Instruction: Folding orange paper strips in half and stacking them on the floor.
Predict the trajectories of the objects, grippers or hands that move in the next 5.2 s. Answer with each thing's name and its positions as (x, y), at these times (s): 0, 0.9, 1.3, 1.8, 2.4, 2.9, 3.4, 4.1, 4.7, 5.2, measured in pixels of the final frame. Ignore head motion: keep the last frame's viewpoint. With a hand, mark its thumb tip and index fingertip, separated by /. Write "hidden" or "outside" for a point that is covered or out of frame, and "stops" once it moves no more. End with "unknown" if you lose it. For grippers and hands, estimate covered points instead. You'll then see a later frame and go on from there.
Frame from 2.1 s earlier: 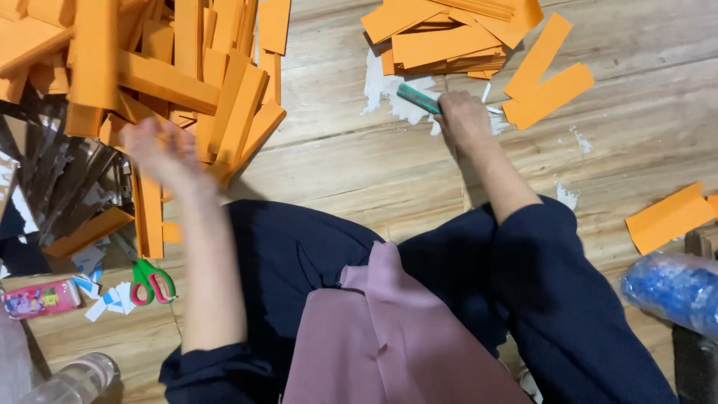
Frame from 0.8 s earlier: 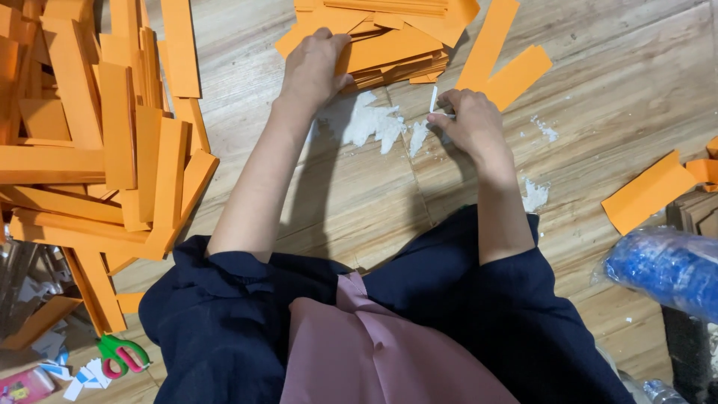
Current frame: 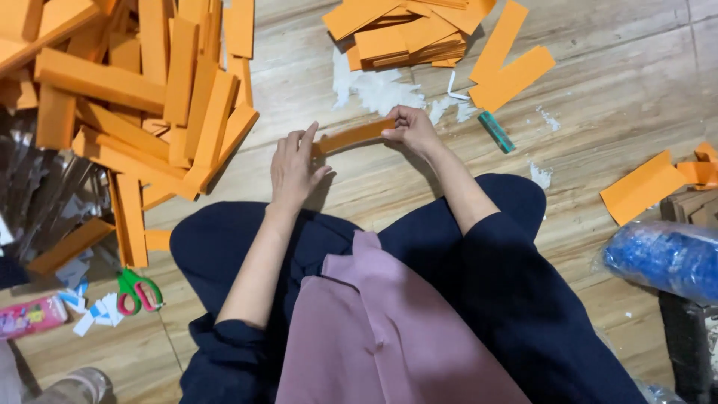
orange paper strip: (355, 136) (357, 145) (345, 164) (353, 157) (356, 159) (349, 154) (348, 157) (359, 145) stops
left hand: (326, 170)/(314, 126) (328, 156)/(328, 152) (331, 171)/(332, 160) (335, 161)/(334, 162) (326, 153)/(326, 152) (326, 158)/(325, 159) (327, 156)/(324, 161) (327, 167)/(325, 172) (328, 167)/(325, 172) (355, 160)/(349, 159)
right hand: (383, 133)/(386, 121) (380, 142)/(384, 135) (341, 169)/(347, 163) (354, 154)/(354, 152) (352, 148)/(352, 145) (350, 146)/(356, 146) (346, 153)/(352, 153) (347, 159)/(358, 164) (345, 161)/(351, 160) (356, 152)/(358, 156)

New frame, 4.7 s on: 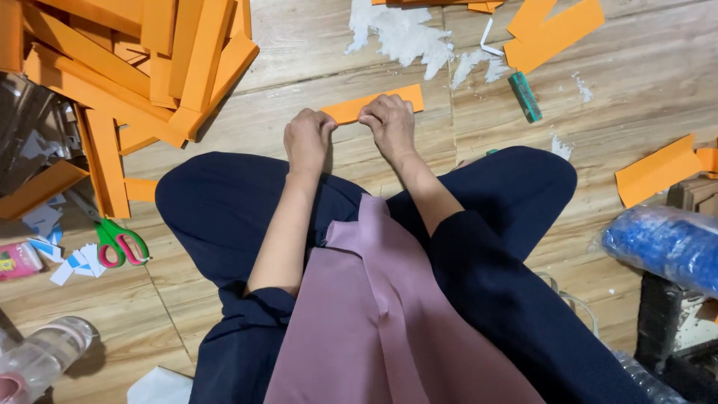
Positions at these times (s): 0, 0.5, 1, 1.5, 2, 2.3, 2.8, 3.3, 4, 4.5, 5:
orange paper strip: (368, 107) (367, 101) (382, 97) (363, 101) (334, 124) (336, 138) (335, 150) (336, 147) stops
left hand: (334, 123)/(331, 127) (366, 117)/(360, 115) (368, 114)/(362, 113) (358, 117)/(352, 116) (347, 124)/(345, 123) (326, 122)/(323, 119) (321, 122)/(321, 110) (319, 122)/(323, 107) (311, 121)/(322, 109) (305, 119)/(319, 111) (302, 117)/(318, 110)
right hand: (356, 117)/(362, 117) (367, 108)/(369, 112) (391, 108)/(397, 102) (375, 112)/(383, 111) (365, 141)/(368, 133) (363, 157)/(360, 155) (361, 160)/(362, 146) (352, 164)/(362, 148) (343, 170)/(353, 142) stops

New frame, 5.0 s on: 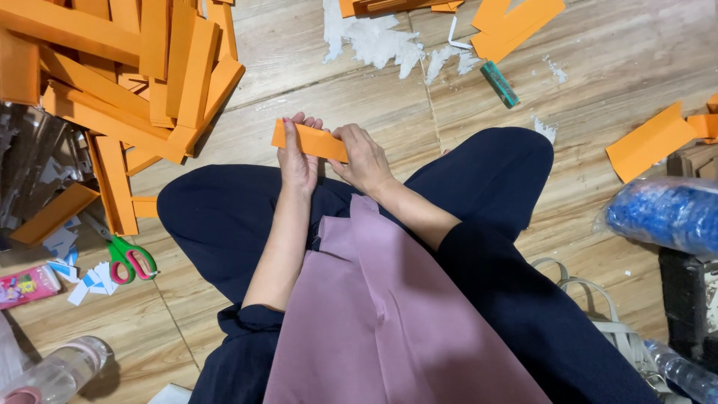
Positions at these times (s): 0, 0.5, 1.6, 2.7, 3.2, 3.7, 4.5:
orange paper strip: (319, 143) (319, 143) (319, 140) (324, 131) (327, 135) (331, 128) (348, 157)
orange paper strip: hidden hidden hidden outside outside (409, 58) (330, 135)
orange paper strip: hidden hidden (483, 4) (537, 37) stops
left hand: (284, 121)/(301, 115) (285, 120)/(301, 115) (300, 126)/(293, 116) (298, 119)/(298, 113) (303, 120)/(303, 116) (305, 115)/(306, 104) (315, 123)/(319, 111)
right hand: (333, 163)/(335, 137) (332, 163)/(336, 137) (539, 39)/(531, 26) (416, 0)/outside outside (433, 15)/(437, 9) (320, 104)/(322, 98)

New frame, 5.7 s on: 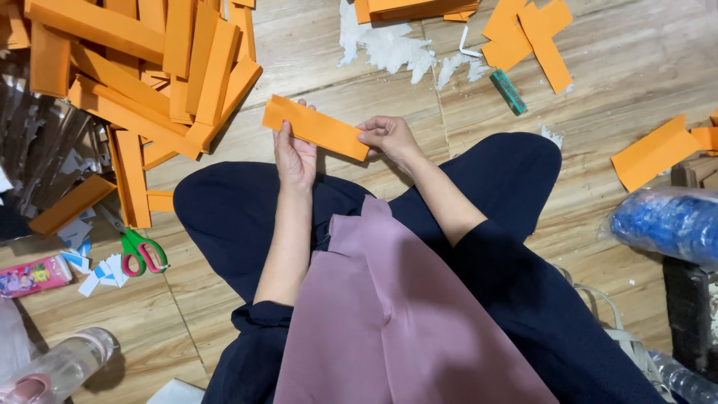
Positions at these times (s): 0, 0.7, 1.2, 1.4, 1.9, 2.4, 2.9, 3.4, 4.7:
orange paper strip: (317, 126) (322, 133) (322, 127) (333, 125) (348, 115) (347, 112) (348, 111) (349, 116) (478, 64)
left hand: (287, 120)/(281, 108) (290, 117)/(300, 108) (305, 119)/(304, 103) (310, 118)/(307, 104) (321, 125)/(320, 117) (319, 122)/(318, 116) (321, 122)/(319, 117) (322, 124)/(321, 119) (395, 34)/(394, 41)
right hand: (357, 137)/(360, 127) (352, 143)/(352, 139) (367, 121)/(380, 95) (366, 123)/(369, 116) (378, 116)/(381, 112) (383, 107)/(381, 105) (385, 105)/(382, 103) (381, 103)/(382, 101) (417, 10)/outside

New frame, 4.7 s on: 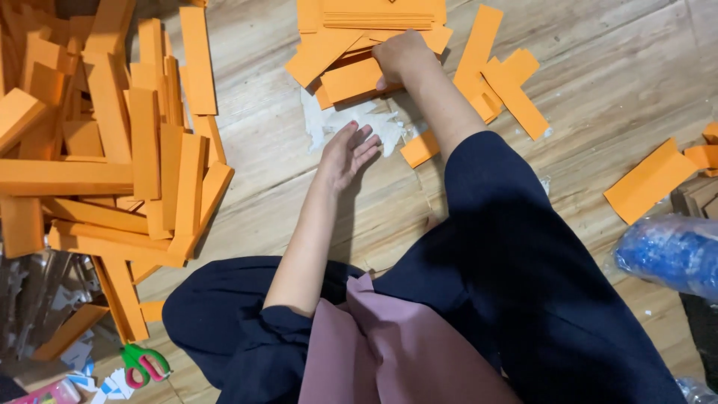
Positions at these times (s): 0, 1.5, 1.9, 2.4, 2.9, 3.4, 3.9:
stack of orange paper strips: (370, 76) (330, 194) (333, 191) (331, 190) (327, 195) stops
orange paper strip: hidden hidden (327, 160) (330, 175) (324, 179) (320, 182) (315, 174)
left hand: (355, 124)/(357, 123) (303, 230)/(271, 185) (310, 221)/(287, 182) (305, 222)/(297, 190) (315, 215)/(298, 190) (315, 216)/(298, 184) (315, 221)/(310, 179)
right hand: (376, 87)/(387, 64) (340, 207)/(328, 170) (364, 191)/(365, 151) (358, 201)/(351, 163) (324, 200)/(329, 171) (317, 184)/(318, 180) (337, 170)/(322, 166)

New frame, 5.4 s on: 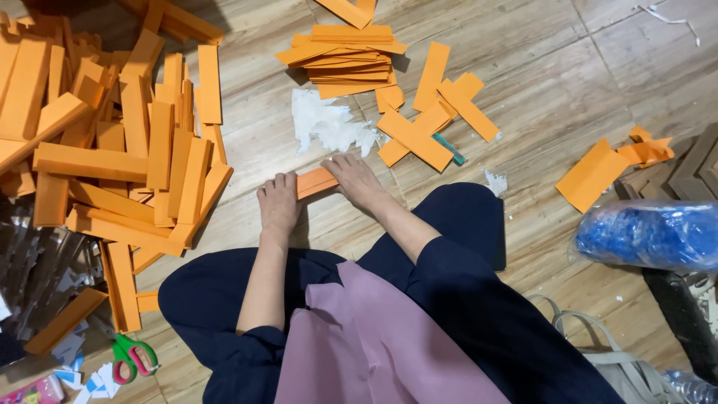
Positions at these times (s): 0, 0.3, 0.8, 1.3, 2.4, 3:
stack of orange paper strips: (316, 182) (317, 181) (318, 182) (317, 182) (320, 180) (323, 166)
left hand: (299, 205)/(292, 182) (299, 206)/(292, 181) (300, 206)/(293, 181) (301, 206)/(292, 182) (307, 205)/(293, 183) (92, 73)/(328, 32)
right hand: (337, 190)/(323, 163) (338, 189)/(324, 163) (340, 189)/(325, 164) (339, 189)/(324, 164) (341, 188)/(331, 164) (352, 165)/(348, 144)

